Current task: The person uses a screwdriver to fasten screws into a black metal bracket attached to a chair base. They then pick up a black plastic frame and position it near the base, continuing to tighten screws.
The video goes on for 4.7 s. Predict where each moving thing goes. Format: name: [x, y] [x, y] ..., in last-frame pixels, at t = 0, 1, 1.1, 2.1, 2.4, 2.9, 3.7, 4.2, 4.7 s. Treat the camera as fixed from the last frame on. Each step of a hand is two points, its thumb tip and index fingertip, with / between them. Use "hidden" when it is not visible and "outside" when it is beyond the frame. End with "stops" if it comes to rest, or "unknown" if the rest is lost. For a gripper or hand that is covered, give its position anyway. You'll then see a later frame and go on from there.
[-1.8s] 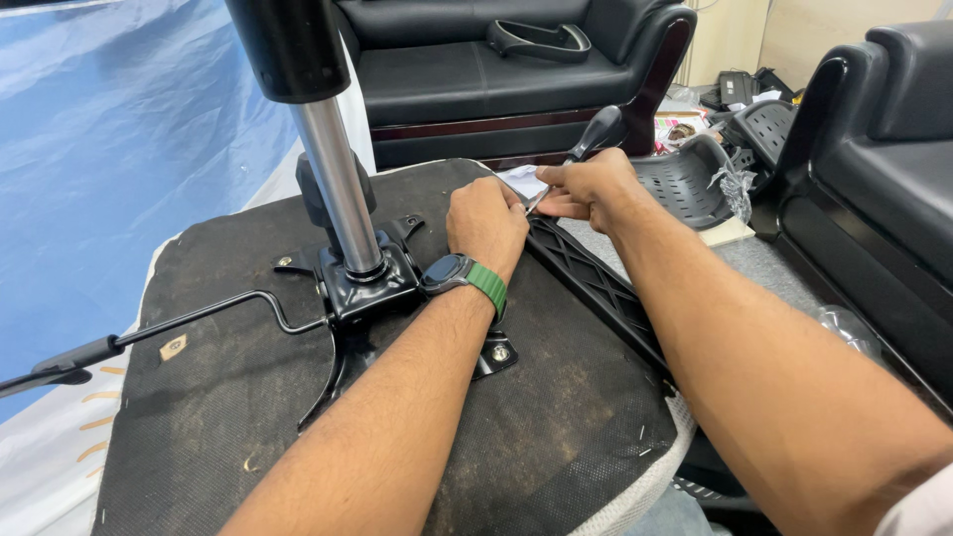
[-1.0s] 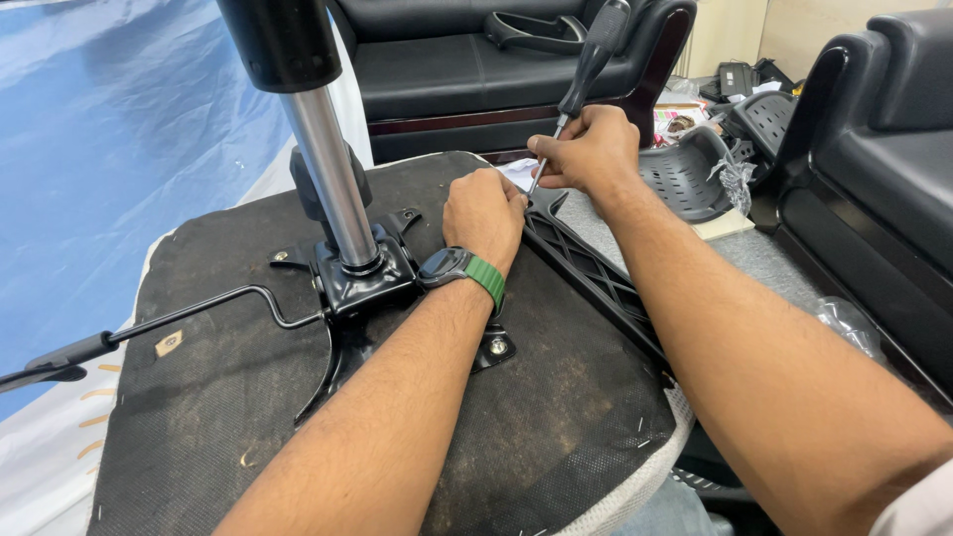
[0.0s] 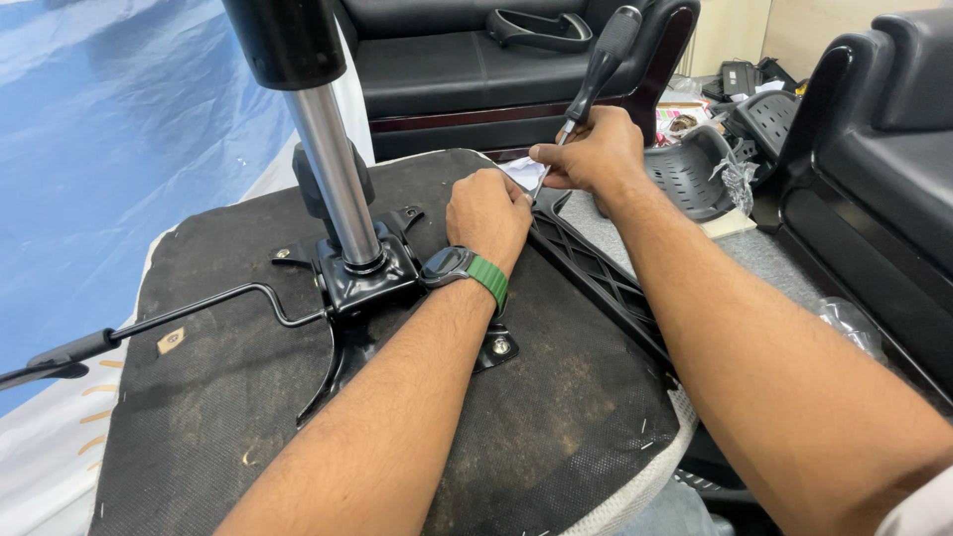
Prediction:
black-handled screwdriver: [579, 109] [591, 126] [592, 123] [547, 105] [540, 97] [530, 97] [536, 99] [535, 96] [527, 97]
right hand: [536, 152]/[559, 143] [553, 141]/[572, 167] [556, 139]/[577, 164] [516, 134]/[526, 131] [512, 137]/[522, 125] [511, 142]/[538, 137] [515, 136]/[521, 124] [512, 150]/[538, 152] [512, 148]/[528, 157]

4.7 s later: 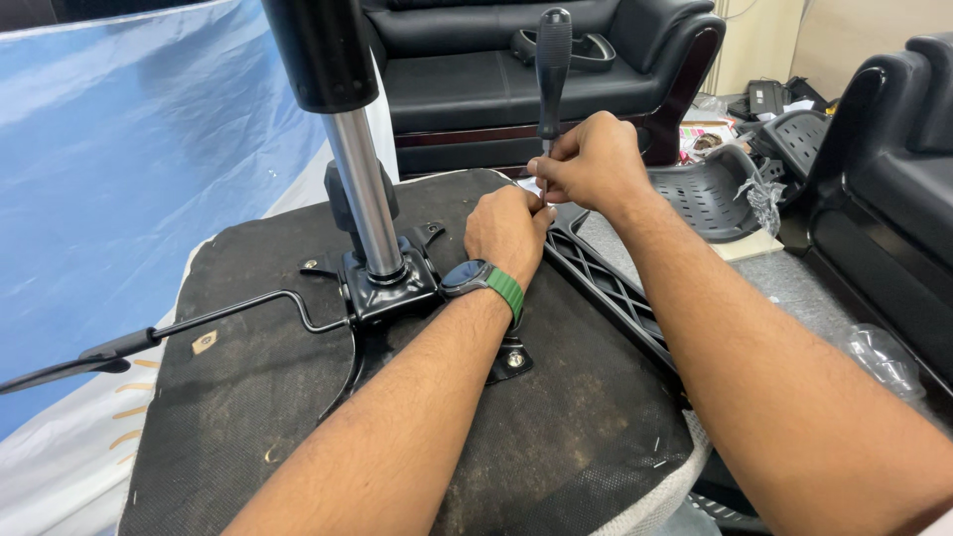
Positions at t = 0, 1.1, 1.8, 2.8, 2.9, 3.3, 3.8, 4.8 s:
right hand: [533, 165]/[549, 173] [540, 119]/[567, 115] [541, 107]/[558, 85] [540, 111]/[556, 97] [537, 117]/[554, 101] [558, 109]/[566, 68] [544, 109]/[551, 87] [534, 124]/[553, 98]

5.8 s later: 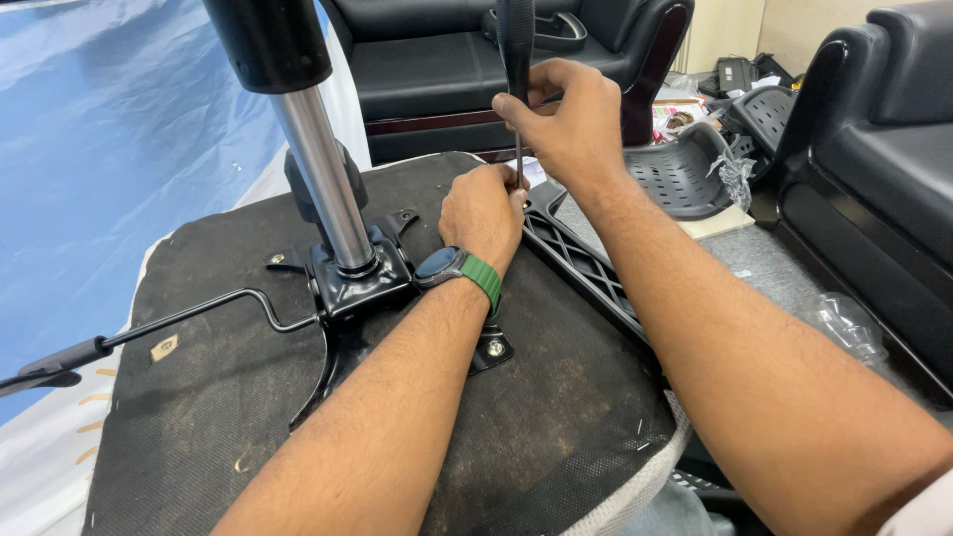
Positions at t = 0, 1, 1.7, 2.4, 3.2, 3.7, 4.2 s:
black-handled screwdriver: [518, 86] [521, 89] [544, 90] [587, 101] [591, 103] [605, 108] [612, 146]
left hand: [522, 193]/[523, 189] [525, 191]/[520, 183] [530, 200]/[522, 197] [529, 201]/[520, 199] [526, 199]/[503, 193] [514, 197]/[511, 196] [520, 198]/[520, 199]
right hand: [505, 102]/[521, 88] [513, 104]/[524, 71] [532, 90]/[556, 64] [555, 103]/[605, 83] [567, 92]/[610, 88] [584, 97]/[617, 96] [602, 127]/[623, 142]

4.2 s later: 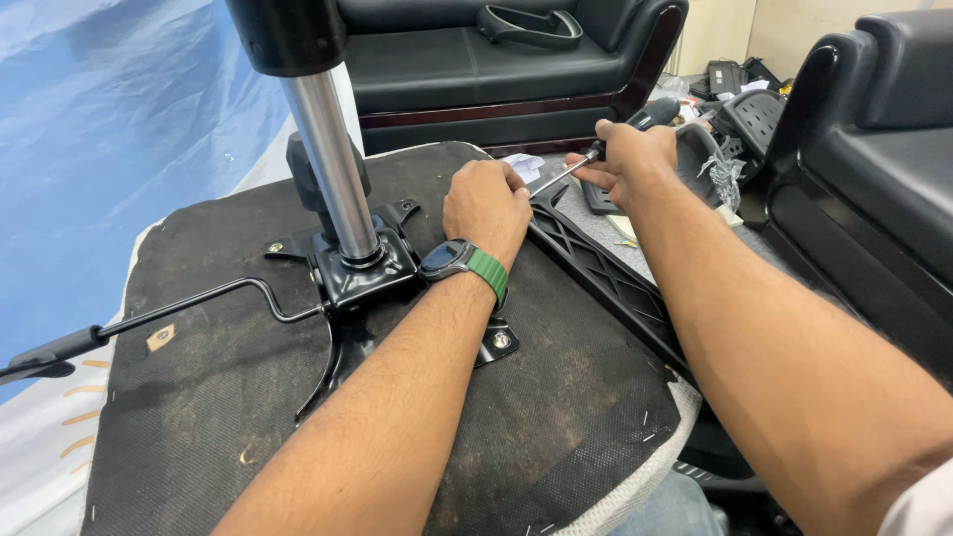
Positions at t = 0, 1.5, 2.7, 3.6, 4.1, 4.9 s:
black-handled screwdriver: [610, 141] [603, 148] [566, 142] [447, 217] [385, 260] outside
office chair seat with gas lift and mounting plate: [377, 331] [377, 331] [389, 338] [378, 386] stops
small metal screw: hidden hidden hidden [342, 354] [237, 455] outside
left hand: [520, 191]/[520, 192] [524, 199]/[526, 184] [483, 194]/[467, 209] [337, 358]/[337, 360] [223, 442]/[248, 468] outside
right hand: [602, 123]/[621, 138] [604, 128]/[611, 141] [578, 86]/[551, 126] [448, 159]/[425, 219] [372, 201]/[362, 253] outside

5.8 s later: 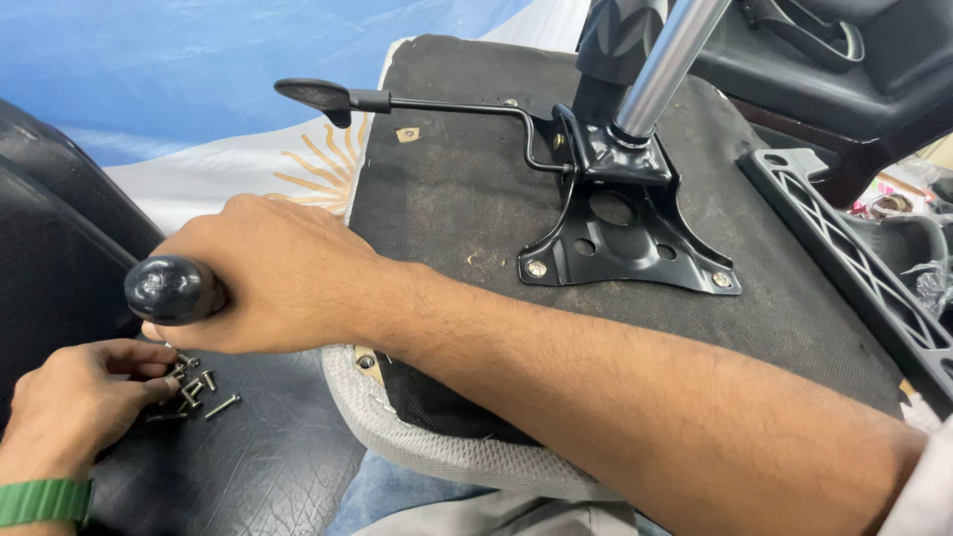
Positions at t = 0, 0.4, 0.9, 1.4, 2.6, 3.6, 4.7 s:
black-handled screwdriver: [173, 295] [406, 116] [675, 134] [829, 126] outside [781, 173] [651, 69]
black plastic lattice armrest: [855, 268] [855, 268] [855, 268] [855, 268] [855, 268] [855, 268] [911, 266]
office chair seat with gas lift and mounting plate: [610, 238] [610, 238] [610, 238] [650, 280] [649, 260] [649, 260] [622, 245]
left hand: [170, 377]/[158, 358] [268, 163]/[280, 135] outside outside/[790, 27] outside [776, 157]/[729, 153] [675, 66]/[669, 66]
right hand: [158, 338]/[163, 307] [316, 66]/[321, 148] [696, 41]/[612, 151] [853, 41]/[739, 127] outside/[925, 209] outside/[879, 214] [843, 269]/[880, 287]

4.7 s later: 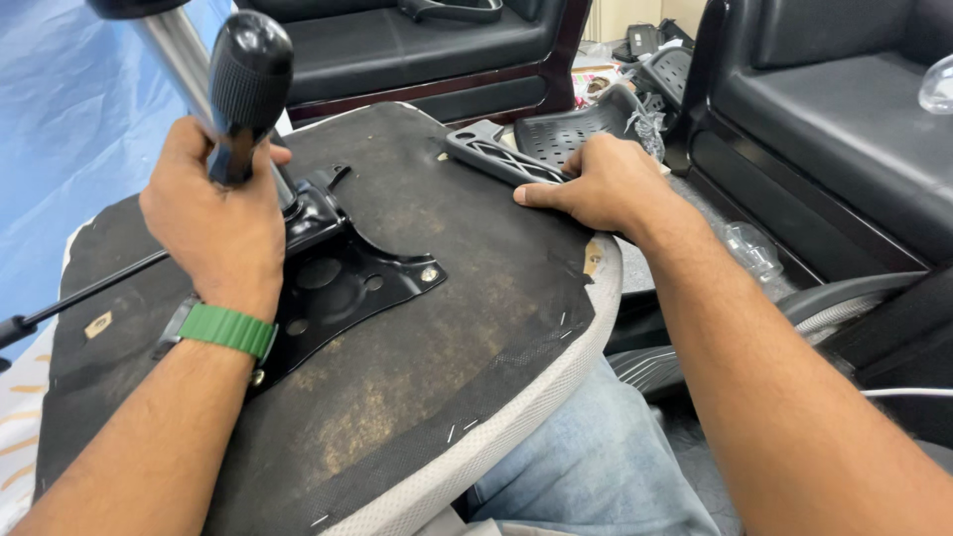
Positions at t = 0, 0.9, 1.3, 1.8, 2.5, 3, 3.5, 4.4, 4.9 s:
black-handled screwdriver: [234, 149] [263, 128] [272, 135] [296, 130] [312, 140] [327, 138] [339, 136] [348, 137] [349, 137]
black plastic lattice armrest: [558, 176] [663, 213] [679, 247] [685, 262] [691, 284] [675, 300] [677, 300] [699, 301] [708, 322]
office chair seat with gas lift and mounting plate: [328, 298] [340, 277] [346, 278] [363, 265] [359, 266] [365, 269] [387, 268] [406, 269] [406, 269]
left hand: [255, 136]/[248, 139] [277, 112]/[250, 136] [283, 124]/[253, 143] [306, 116]/[275, 139] [313, 135]/[274, 143] [329, 128]/[286, 138] [343, 128]/[301, 132] [358, 121]/[316, 125] [359, 123]/[316, 125]
right hand: [524, 202]/[569, 195] [648, 163]/[651, 189] [678, 193]/[673, 219] [664, 234]/[695, 256] [676, 250]/[697, 267] [657, 276]/[687, 295] [660, 279]/[694, 302] [627, 301]/[654, 315] [607, 315]/[631, 324]

